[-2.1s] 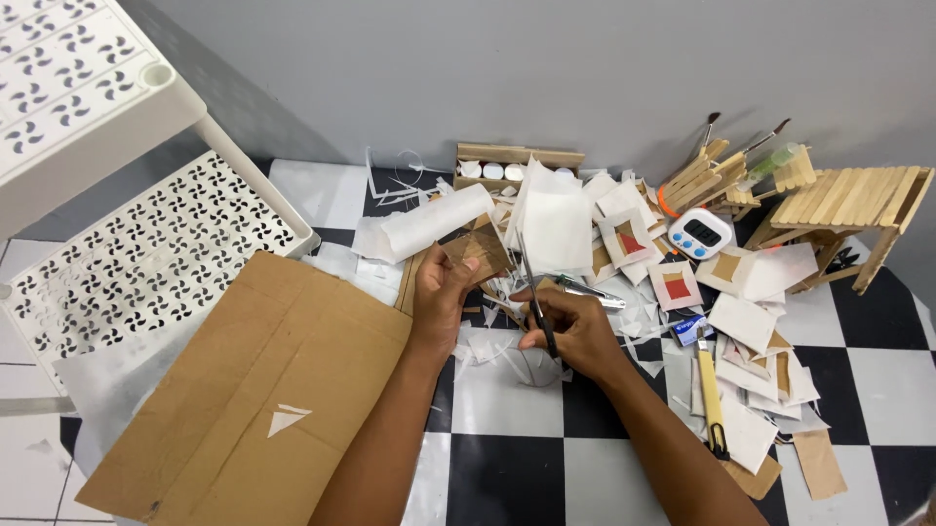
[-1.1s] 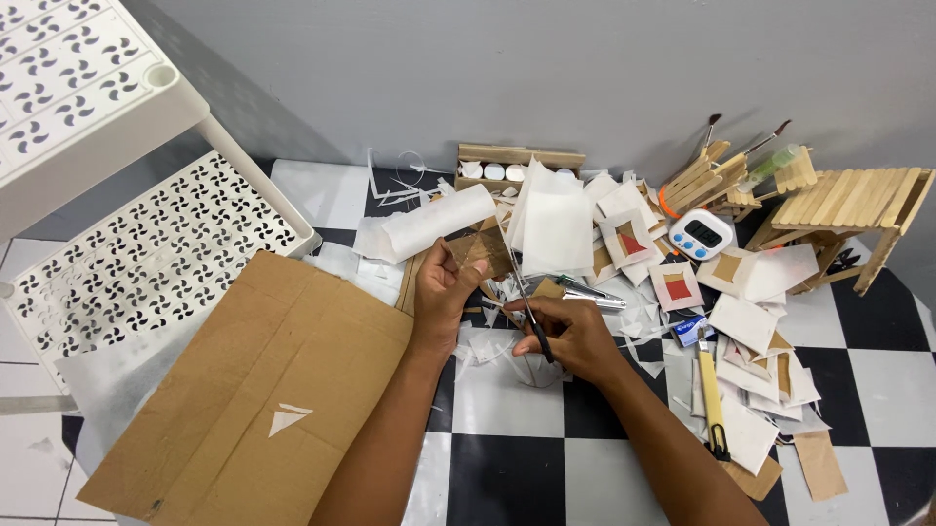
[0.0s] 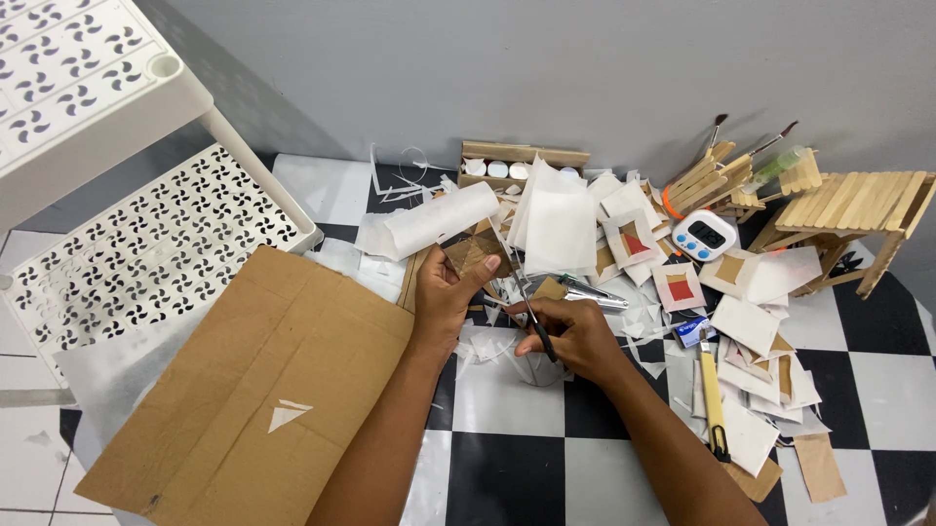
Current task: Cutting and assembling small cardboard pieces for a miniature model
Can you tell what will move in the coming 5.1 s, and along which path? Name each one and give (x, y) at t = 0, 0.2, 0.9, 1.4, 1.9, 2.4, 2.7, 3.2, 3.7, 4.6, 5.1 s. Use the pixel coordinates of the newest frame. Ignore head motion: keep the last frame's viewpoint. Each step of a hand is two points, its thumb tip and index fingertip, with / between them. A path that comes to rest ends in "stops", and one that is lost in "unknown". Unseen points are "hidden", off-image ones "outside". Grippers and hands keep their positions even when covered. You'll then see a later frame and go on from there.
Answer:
small brown cardboard piece: (480, 256) (479, 256) (479, 261) (480, 264) (479, 268) (483, 270) (487, 274) (492, 279) stops
left hand: (497, 258)/(476, 244) (496, 257)/(476, 244) (491, 257)/(484, 252) (496, 260)/(490, 253) (486, 251)/(481, 250) (497, 254)/(492, 249) (494, 262)/(489, 258) (504, 265)/(499, 255) (509, 268)/(507, 255) (517, 268)/(514, 263) (518, 274)/(515, 267)
right hand: (513, 352)/(510, 314) (514, 348)/(513, 313) (511, 353)/(510, 316) (513, 350)/(510, 315) (509, 347)/(508, 315) (509, 350)/(510, 318) (508, 351)/(508, 318) (509, 350)/(508, 316) (508, 344)/(511, 317) (513, 338)/(523, 328) (510, 340)/(521, 328)

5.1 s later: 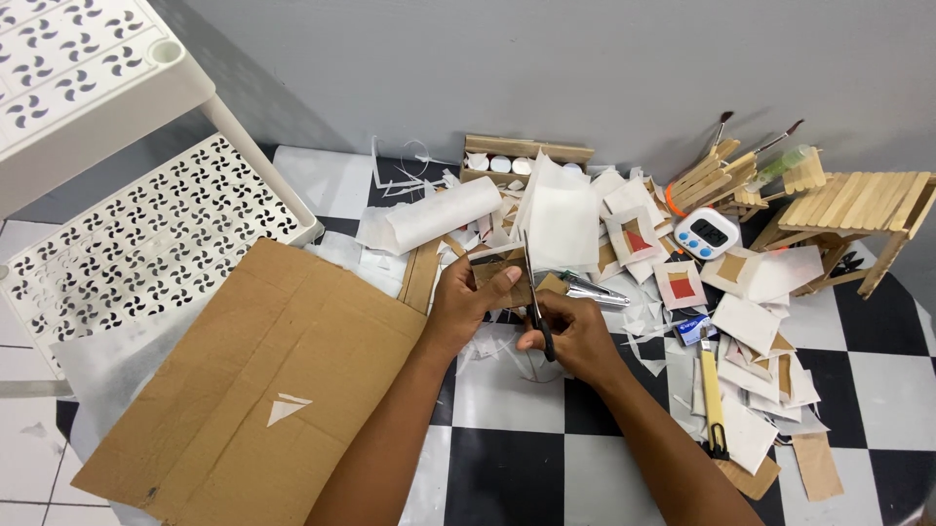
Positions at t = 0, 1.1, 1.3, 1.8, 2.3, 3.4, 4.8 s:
black-handled scissors: (537, 304) (542, 292) (549, 289) (579, 275) (534, 301) stops
small brown cardboard piece: (500, 279) (495, 272) (497, 269) (519, 278) (463, 250) (476, 254) (480, 255)
left hand: (520, 271)/(517, 265) (515, 264)/(511, 252) (515, 271)/(507, 257) (535, 286)/(530, 282) (483, 244)/(473, 257) (501, 250)/(487, 258) (505, 257)/(494, 260)
right hand: (511, 338)/(522, 326) (516, 328)/(522, 303) (518, 321)/(525, 291) (545, 291)/(548, 293) (512, 341)/(517, 307) stops

